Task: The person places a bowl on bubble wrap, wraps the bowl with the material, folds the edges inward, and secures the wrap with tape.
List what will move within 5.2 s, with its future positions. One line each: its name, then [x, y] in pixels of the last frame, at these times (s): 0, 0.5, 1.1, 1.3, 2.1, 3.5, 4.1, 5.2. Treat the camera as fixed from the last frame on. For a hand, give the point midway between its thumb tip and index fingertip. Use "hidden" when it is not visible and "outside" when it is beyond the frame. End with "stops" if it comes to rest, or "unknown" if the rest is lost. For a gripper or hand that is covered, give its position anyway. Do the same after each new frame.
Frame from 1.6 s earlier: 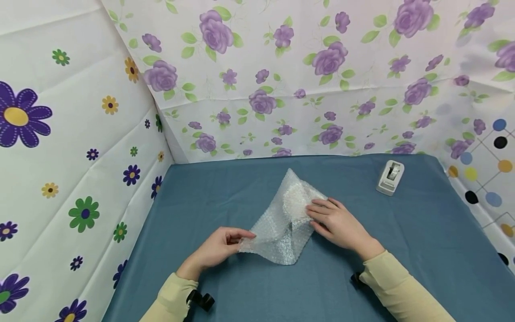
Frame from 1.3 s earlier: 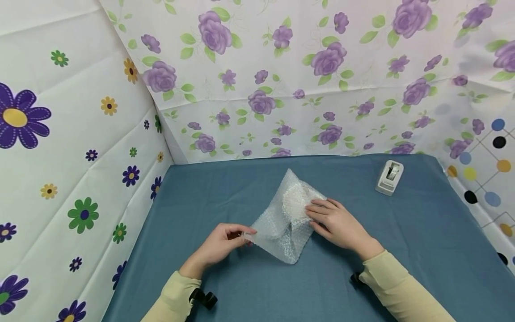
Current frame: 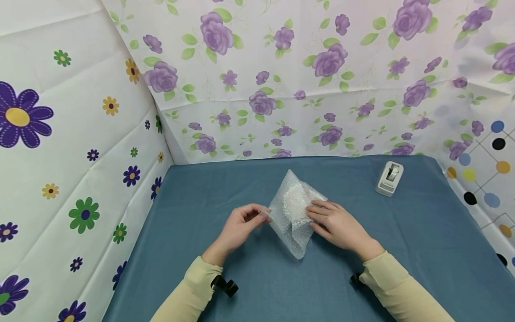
clear bubble wrap sheet: [294, 214] [297, 212] [299, 211] [300, 211] [300, 208] [304, 206] stops
left hand: [266, 212] [276, 208] [285, 206] [286, 205] [286, 202] [298, 196] [297, 198] [297, 192]
right hand: [303, 218] [303, 218] [304, 218] [305, 218] [307, 218] [315, 221] stops

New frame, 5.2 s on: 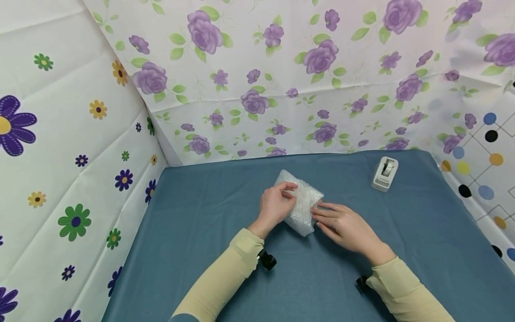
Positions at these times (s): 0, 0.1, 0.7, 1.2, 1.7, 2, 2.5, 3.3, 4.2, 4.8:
left hand: [292, 191] [292, 190] [294, 196] [300, 202] stops
right hand: [310, 220] [310, 221] [309, 220] [310, 221] [311, 221] [311, 220] [312, 220] [346, 187] [380, 178] [377, 178]

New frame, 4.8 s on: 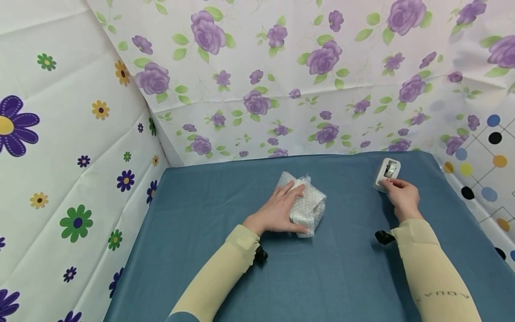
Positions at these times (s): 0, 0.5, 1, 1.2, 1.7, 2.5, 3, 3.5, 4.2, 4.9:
right hand: [380, 179] [380, 180] [380, 180] [381, 179] [383, 176] [389, 178] [385, 178] [388, 182] [381, 195] [379, 198]

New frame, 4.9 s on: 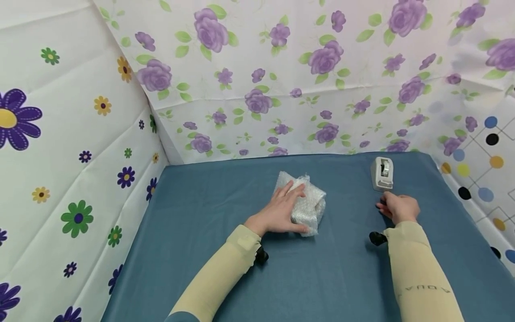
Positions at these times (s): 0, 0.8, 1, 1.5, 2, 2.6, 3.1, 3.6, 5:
strip of clear tape: [385, 191] [390, 198] [393, 199] [372, 187] [336, 187] [305, 195] [306, 198] [307, 198] [313, 198]
left hand: [303, 208] [303, 208] [303, 208] [298, 197] [296, 200] [297, 199] [299, 205] [297, 209] [304, 204]
right hand: [378, 197] [389, 201] [391, 198] [372, 187] [339, 187] [306, 195] [307, 196] [311, 199] [317, 201]

